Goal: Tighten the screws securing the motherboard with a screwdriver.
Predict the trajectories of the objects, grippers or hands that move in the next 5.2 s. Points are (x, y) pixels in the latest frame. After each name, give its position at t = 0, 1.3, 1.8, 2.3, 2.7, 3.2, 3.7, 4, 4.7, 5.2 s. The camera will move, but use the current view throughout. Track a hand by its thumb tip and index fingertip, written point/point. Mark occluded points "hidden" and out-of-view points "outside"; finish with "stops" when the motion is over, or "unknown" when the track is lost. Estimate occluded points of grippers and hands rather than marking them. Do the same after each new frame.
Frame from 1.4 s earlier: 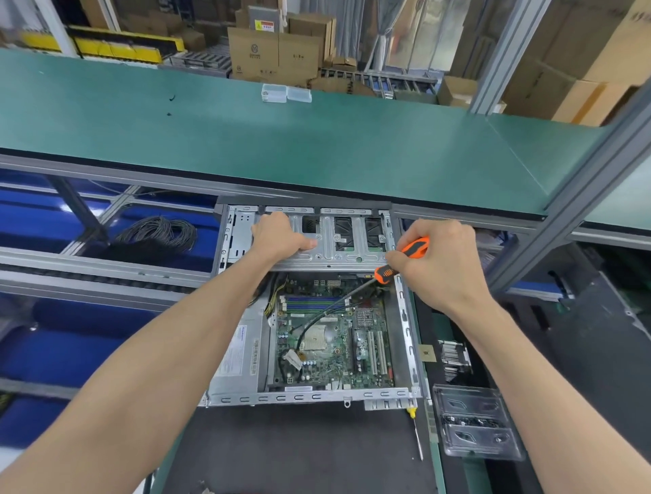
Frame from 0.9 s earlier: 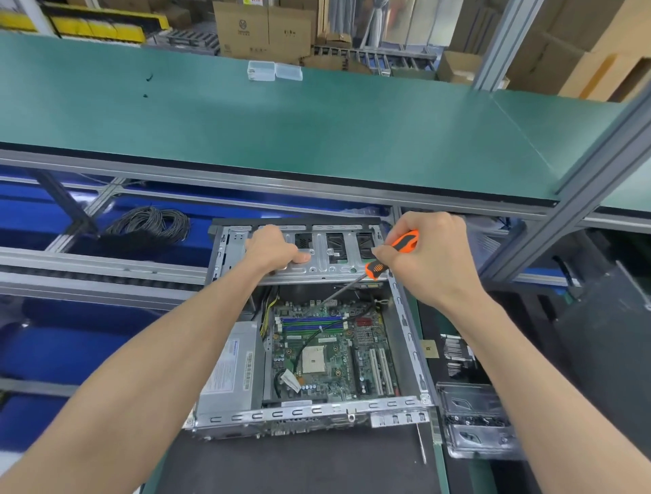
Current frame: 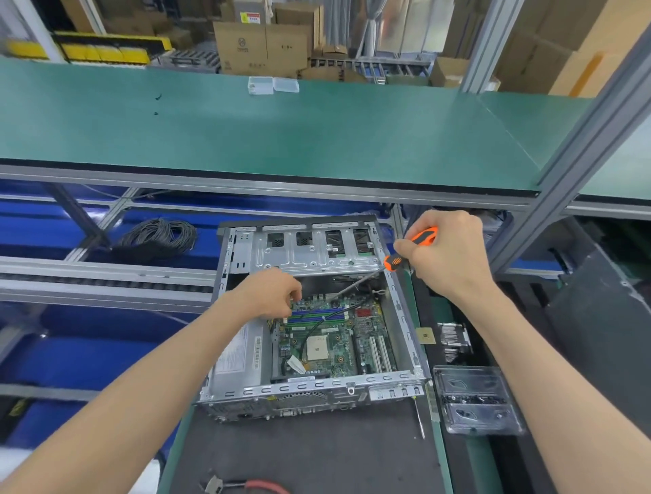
orange and black long screwdriver: (392, 263) (369, 282) (405, 266) (369, 296) (370, 296) (394, 270) (405, 265) (383, 258) (370, 232) (306, 252)
left hand: (285, 306)/(297, 298) (270, 304)/(285, 303) (294, 320)/(292, 321) (292, 264)/(305, 258) (292, 277)/(286, 283) (303, 329)/(299, 314) (285, 284)/(296, 294) (335, 293)/(344, 300) (354, 302)/(342, 313) (318, 311)/(316, 320)
right hand: (396, 236)/(406, 242) (374, 260)/(381, 267) (415, 239)/(423, 247) (377, 271)/(382, 277) (377, 269)/(381, 274) (403, 243)/(411, 251) (414, 238)/(421, 245) (382, 233)/(397, 230) (352, 231)/(364, 264) (286, 255)/(295, 256)

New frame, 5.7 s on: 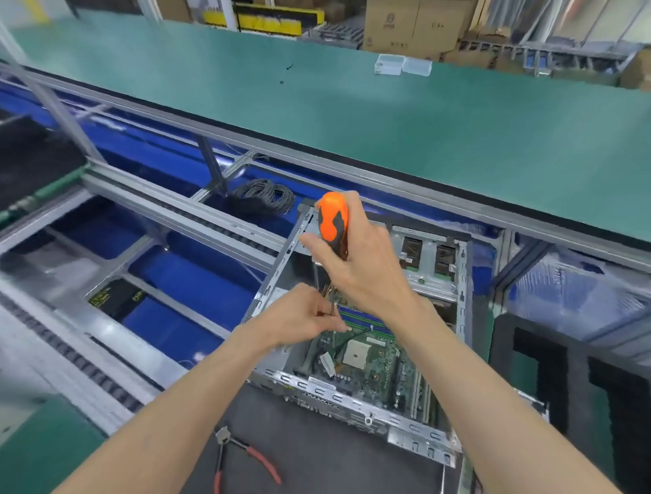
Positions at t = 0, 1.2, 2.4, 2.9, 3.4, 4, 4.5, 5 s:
orange and black long screwdriver: (334, 244) (306, 238) (292, 278) (295, 278) (304, 307) (304, 308) stops
left hand: (347, 325)/(321, 333) (326, 328)/(321, 330) (319, 353)/(314, 335) (322, 354)/(318, 351) (327, 351)/(322, 344) (323, 347)/(318, 345) (325, 344)/(318, 339) (324, 345)/(318, 339)
right hand: (301, 233)/(328, 217) (277, 227)/(296, 214) (262, 275)/(279, 258) (284, 278)/(293, 280) (310, 291)/(283, 284) (263, 275)/(289, 264) (283, 277)/(282, 274) (304, 289)/(278, 283)

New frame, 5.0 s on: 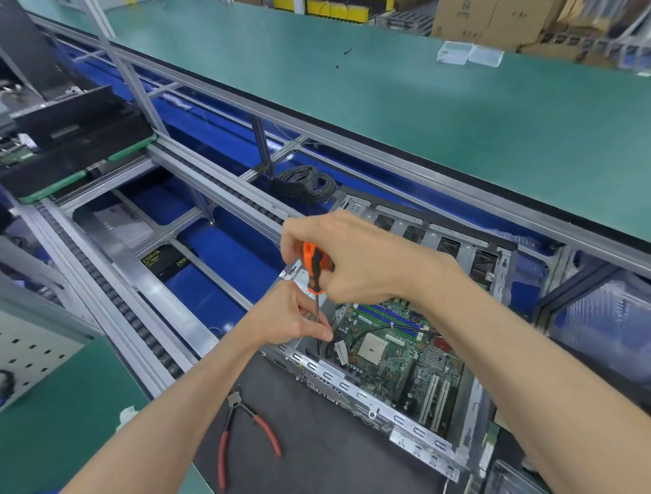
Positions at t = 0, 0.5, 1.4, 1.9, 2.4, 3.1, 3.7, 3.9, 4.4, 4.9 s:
orange and black long screwdriver: (314, 287) (324, 284) (327, 282) (324, 288) (327, 288) (319, 269) (328, 268) (352, 235) (399, 183) (429, 164)
left hand: (338, 331)/(333, 325) (336, 329)/(333, 322) (336, 330)/(332, 323) (336, 332)/(332, 326) (338, 334)/(332, 327) (335, 331)/(335, 323) (334, 332)/(331, 320) (318, 315)/(328, 309) (357, 310)/(349, 288) (357, 279)/(345, 299)
right hand: (322, 270)/(298, 259) (306, 264)/(309, 258) (297, 255)/(327, 246) (299, 247)/(311, 249) (328, 270)/(313, 265) (323, 266)/(304, 236) (318, 273)/(325, 295) (340, 242)/(341, 265) (384, 193)/(382, 219) (410, 176)/(403, 201)

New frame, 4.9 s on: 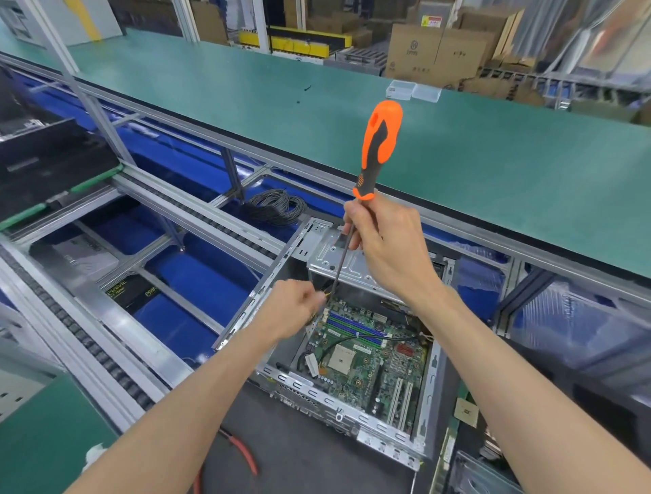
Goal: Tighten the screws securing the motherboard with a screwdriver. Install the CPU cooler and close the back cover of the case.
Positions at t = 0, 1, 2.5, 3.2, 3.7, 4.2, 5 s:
orange and black long screwdriver: (364, 193) (286, 340) (275, 459) stops
left hand: (322, 293)/(311, 312) (243, 240)/(218, 262) (503, 483)/(552, 493) (571, 450)/(585, 450) (384, 305)/(397, 323) (340, 321)/(348, 325) (345, 338)/(338, 338)
right hand: (353, 201)/(350, 222) (293, 343)/(310, 349) outside outside (414, 357)/(419, 338) (361, 363)/(352, 354) (359, 390)/(342, 386)

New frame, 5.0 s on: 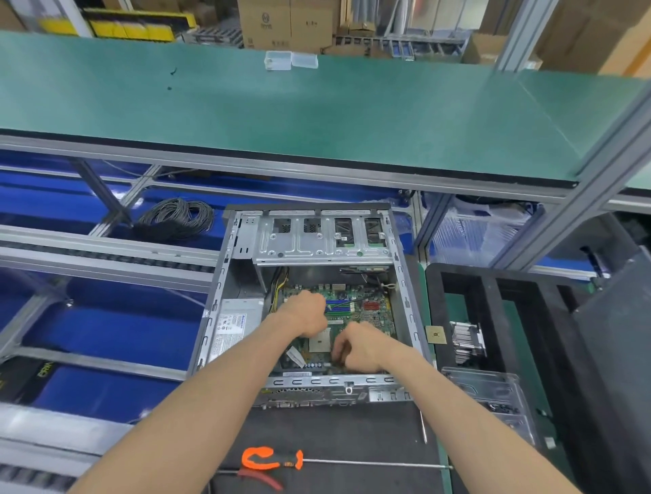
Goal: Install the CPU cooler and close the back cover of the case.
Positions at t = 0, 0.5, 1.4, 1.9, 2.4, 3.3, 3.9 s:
left hand: (319, 316)/(312, 319) (303, 327)/(307, 326) (304, 356)/(299, 359) (308, 317)/(312, 311) (321, 290)/(316, 289) (331, 268)/(320, 269) (312, 321)/(306, 316)
right hand: (351, 356)/(333, 360) (338, 352)/(323, 364) (348, 367)/(337, 373) (352, 368)/(339, 375) (350, 369)/(338, 376) (350, 363)/(337, 361) (347, 357)/(333, 359)

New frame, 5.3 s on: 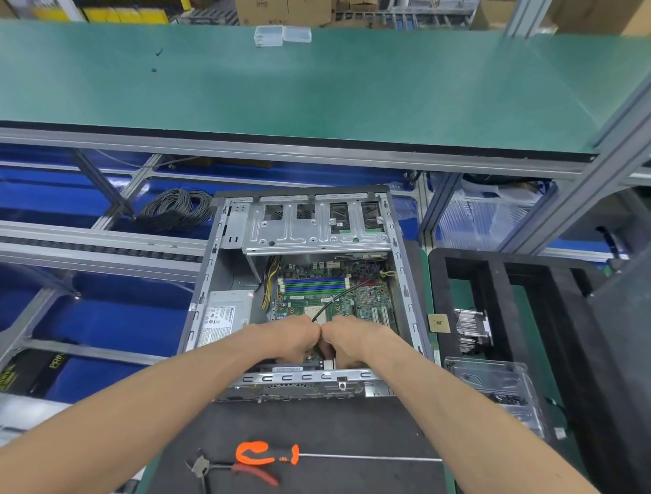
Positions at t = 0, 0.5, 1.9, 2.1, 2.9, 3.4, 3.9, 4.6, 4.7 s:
green motherboard: (333, 306) (334, 306) (328, 298) (327, 297) (328, 301) (326, 296) stops
left hand: (299, 343)/(295, 348) (298, 339)/(294, 348) (286, 341)/(286, 331) (287, 339)/(297, 317) (280, 333)/(289, 334) (285, 335)/(294, 330) (284, 334)/(289, 317) (279, 303)/(292, 295) (281, 301)/(292, 294)
right hand: (344, 350)/(330, 355) (344, 350)/(331, 350) (334, 333)/(322, 326) (341, 337)/(332, 333) (355, 323)/(336, 321) (338, 340)/(338, 321) (345, 323)/(340, 301) (362, 326)/(345, 290) (367, 331)/(355, 289)

